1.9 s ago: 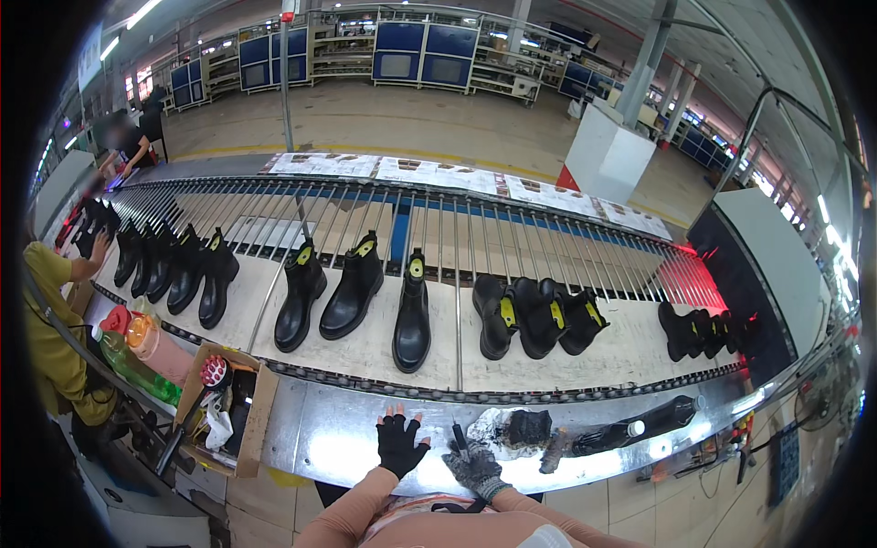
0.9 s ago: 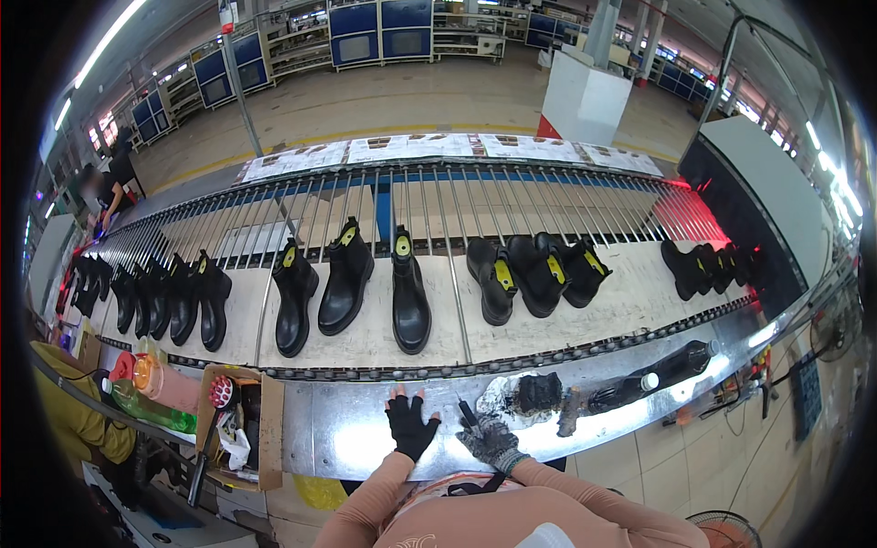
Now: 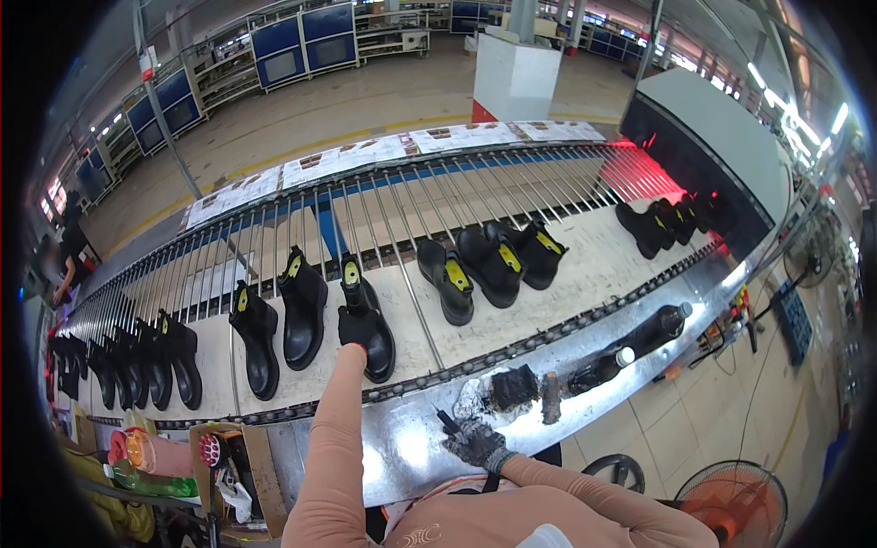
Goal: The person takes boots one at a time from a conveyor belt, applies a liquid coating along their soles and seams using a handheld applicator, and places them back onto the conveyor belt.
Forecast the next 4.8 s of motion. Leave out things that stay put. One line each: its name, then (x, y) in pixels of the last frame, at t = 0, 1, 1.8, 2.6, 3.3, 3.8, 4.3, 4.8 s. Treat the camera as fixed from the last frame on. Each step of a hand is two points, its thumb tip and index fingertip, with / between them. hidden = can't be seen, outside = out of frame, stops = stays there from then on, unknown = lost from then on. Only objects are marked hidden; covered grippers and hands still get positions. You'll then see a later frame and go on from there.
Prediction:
black ankle boot with yellow lining: (367, 318) (386, 444) (387, 447) (386, 457) (383, 464) (386, 464) (383, 463) (353, 446)
black pen-style applicator: (448, 423) (517, 415) (531, 417) (513, 426) (444, 423) (438, 428) (433, 429) (397, 424)
left hand: (376, 312)/(354, 307) (318, 404)/(334, 385) (327, 365)/(361, 389) (292, 478)/(360, 463) (310, 489)/(379, 463) (315, 489)/(383, 463) (310, 487)/(378, 461) (260, 441)/(323, 437)
right hand: (445, 444)/(444, 420) (506, 433)/(509, 412) (528, 434)/(532, 413) (538, 442)/(532, 431) (498, 464)/(470, 438) (489, 486)/(469, 437) (483, 482)/(456, 441) (447, 465)/(418, 437)

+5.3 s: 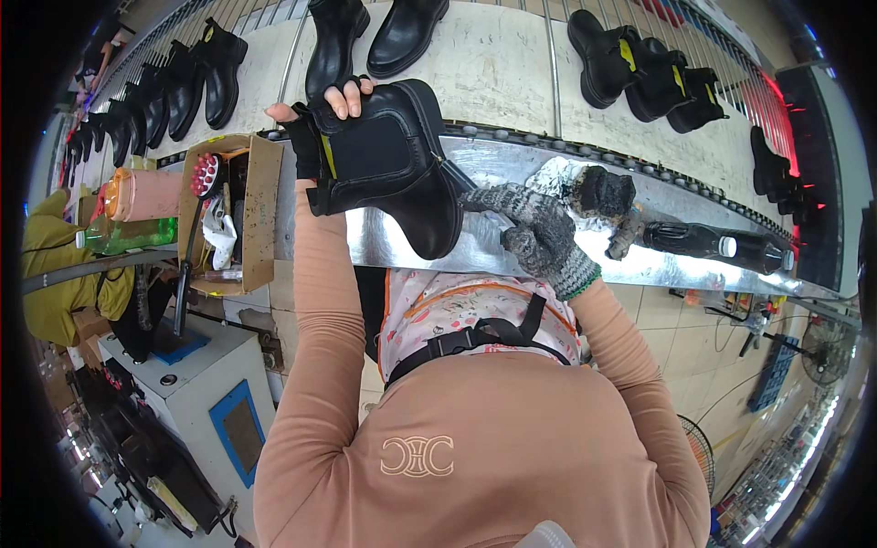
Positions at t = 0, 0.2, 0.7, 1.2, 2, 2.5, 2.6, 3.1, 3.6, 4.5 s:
black ankle boot with yellow lining: (391, 162) (387, 161) (375, 159) (374, 159) (394, 157) (416, 187) (423, 191) (446, 203) (438, 206) (440, 211)
black pen-style applicator: (460, 181) (461, 187) (468, 205) (477, 214) (511, 197) (519, 181) (518, 180) (510, 184) (485, 205) (503, 248)
left hand: (258, 118)/(334, 123) (257, 117)/(330, 118) (255, 115)/(314, 109) (249, 117)/(308, 112) (314, 118)/(312, 113) (381, 197)/(335, 185) (395, 211)/(347, 198) (425, 258)/(392, 230) (415, 281)/(404, 248) (434, 285)/(425, 253)
right hand: (495, 235)/(474, 201) (494, 238)/(475, 209) (500, 242)/(480, 225) (507, 236)/(490, 230) (546, 203)/(528, 203) (534, 219)/(531, 191) (536, 218)/(530, 187) (543, 198)/(513, 195) (505, 236)/(495, 222) (525, 274)/(520, 257)

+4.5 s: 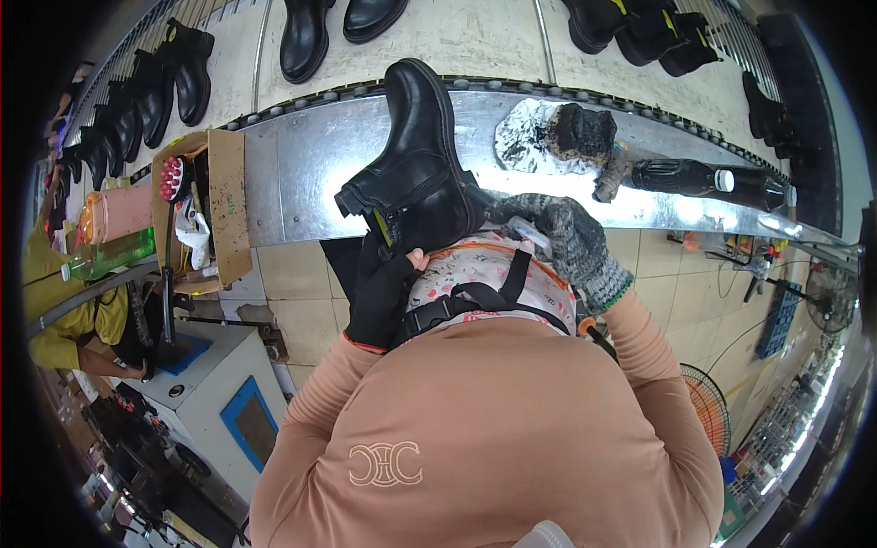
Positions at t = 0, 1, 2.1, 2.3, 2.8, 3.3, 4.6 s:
black ankle boot with yellow lining: (415, 171) (418, 144) outside outside outside stops
black ankle boot with yellow lining: (374, 16) (374, 16) (374, 16) (374, 16) outside (389, 9) (408, 144)
black pen-style applicator: (485, 201) (520, 211) (569, 182) (574, 190) (566, 203) (563, 189) (561, 179)
left hand: (416, 250)/(404, 217) (394, 186)/(417, 169) outside (534, 5)/outside outside (379, 19)/(345, 4) (334, 28)/(373, 63)
right hand: (512, 227)/(505, 209) (552, 278)/(538, 245) (543, 196)/(556, 176) (547, 201)/(560, 182) (541, 211)/(553, 199) (540, 204)/(556, 183) (543, 204)/(565, 179)

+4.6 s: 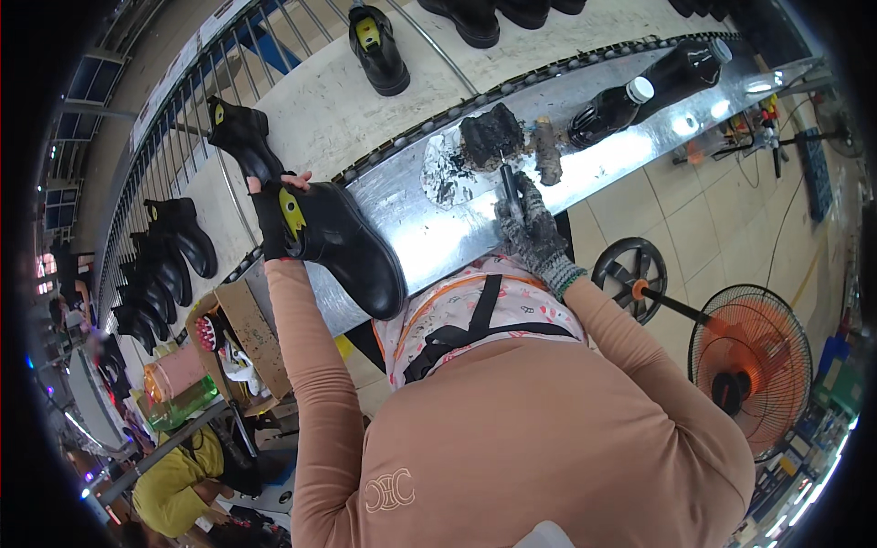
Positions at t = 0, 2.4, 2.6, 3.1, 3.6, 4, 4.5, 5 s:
black pen-style applicator: (510, 185) (514, 199) (516, 196) (517, 180) (519, 182) (516, 190) (392, 190) (380, 195)
left hand: (251, 176)/(296, 186) (387, 80)/(364, 61) (328, 130)/(314, 111) (252, 194)/(286, 189) (239, 218)/(290, 207) (233, 325)/(301, 268) (240, 336)/(321, 273) (240, 334)/(318, 272)
right hand: (504, 218)/(516, 182) (502, 224)/(509, 195) (504, 222)/(510, 194) (505, 210)/(511, 188) (519, 206)/(523, 177) (528, 211)/(527, 199) (479, 238)/(421, 209) (466, 238)/(412, 211)

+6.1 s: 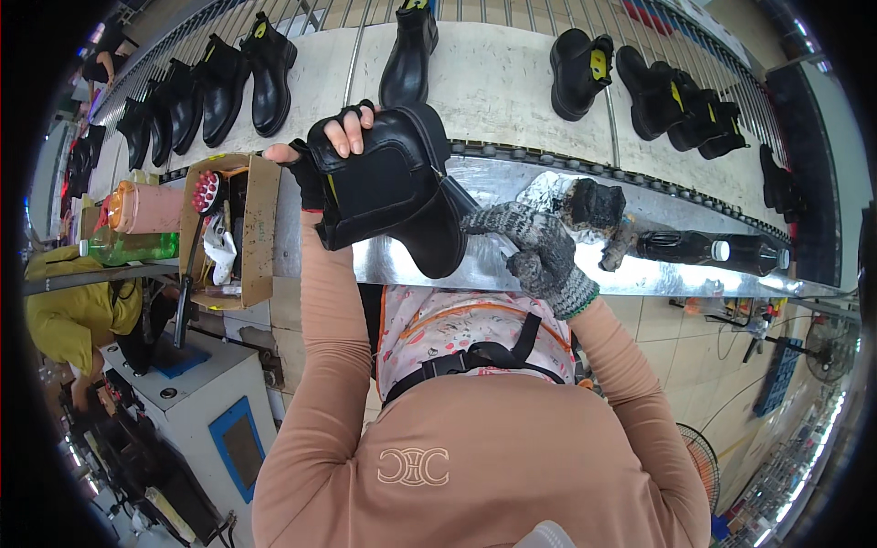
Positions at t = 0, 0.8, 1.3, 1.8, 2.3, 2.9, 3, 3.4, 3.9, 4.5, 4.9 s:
black ankle boot with yellow lining: (395, 185) (379, 184) (380, 180) (388, 179) (395, 182) (414, 206) (421, 209) (438, 215) (434, 217) (439, 222) (442, 222)
black pen-style applicator: (462, 199) (470, 232) (478, 237) (483, 233) (499, 222) (509, 200) (509, 200) (500, 202) (483, 220) (489, 243) (506, 267)
left hand: (264, 166)/(337, 161) (257, 141)/(313, 135) (255, 131)/(314, 126) (274, 125)/(317, 122) (299, 137)/(303, 132) (377, 215)/(328, 201) (387, 228)/(336, 208) (411, 260)/(368, 232) (404, 273)/(372, 244) (424, 291)/(420, 258) (434, 287)/(428, 257)
right hand: (497, 265)/(478, 225) (508, 262)/(481, 252) (506, 262)/(490, 255) (509, 268)/(496, 249) (546, 232)/(513, 237) (524, 228)/(514, 211) (523, 226)/(513, 211) (523, 231)/(506, 217) (503, 251)/(491, 238) (513, 283)/(506, 253) (538, 291)/(523, 286)

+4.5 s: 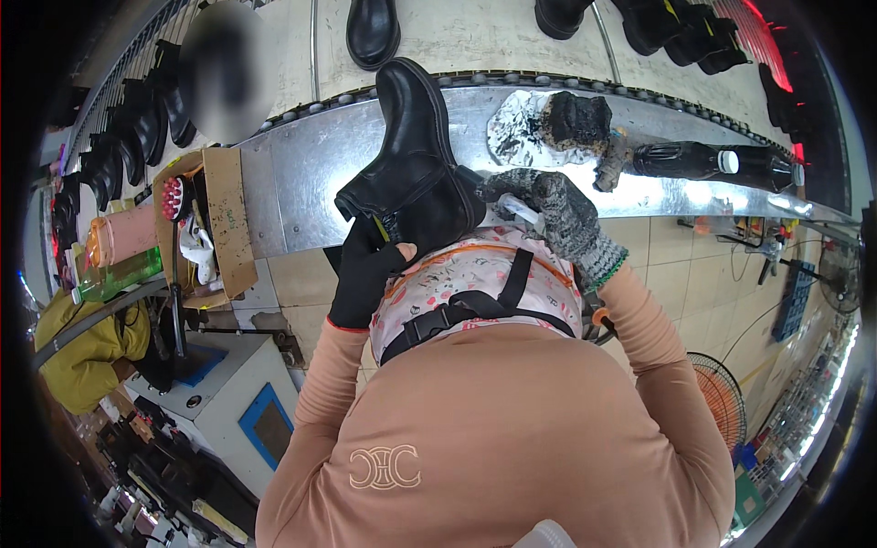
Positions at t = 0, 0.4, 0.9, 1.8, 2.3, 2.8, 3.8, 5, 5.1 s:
black ankle boot with yellow lining: (414, 167) (416, 166) (414, 157) (428, 137) (440, 107) (432, 108) outside stops
black ankle boot with yellow lining: (373, 30) (373, 30) (373, 30) (373, 30) (373, 30) (373, 30) outside (343, 131) (341, 140)
black pen-style applicator: (473, 181) (494, 205) (519, 211) (582, 172) (581, 172) (580, 172) (564, 185) (571, 167) (568, 158)
left hand: (408, 246)/(400, 211) (417, 241)/(408, 208) (406, 212)/(410, 188) (386, 180)/(413, 167) (387, 137)/(421, 128) (402, 150)/(425, 144) outside (387, 168)/(343, 141) (384, 168)/(343, 142)
right hand: (507, 222)/(494, 190) (535, 229)/(518, 225) (565, 275)/(541, 245) (558, 196)/(570, 174) (561, 192)/(572, 178) (582, 183)/(567, 169) (545, 197)/(554, 182) (551, 178)/(552, 177) (549, 177)/(550, 176)

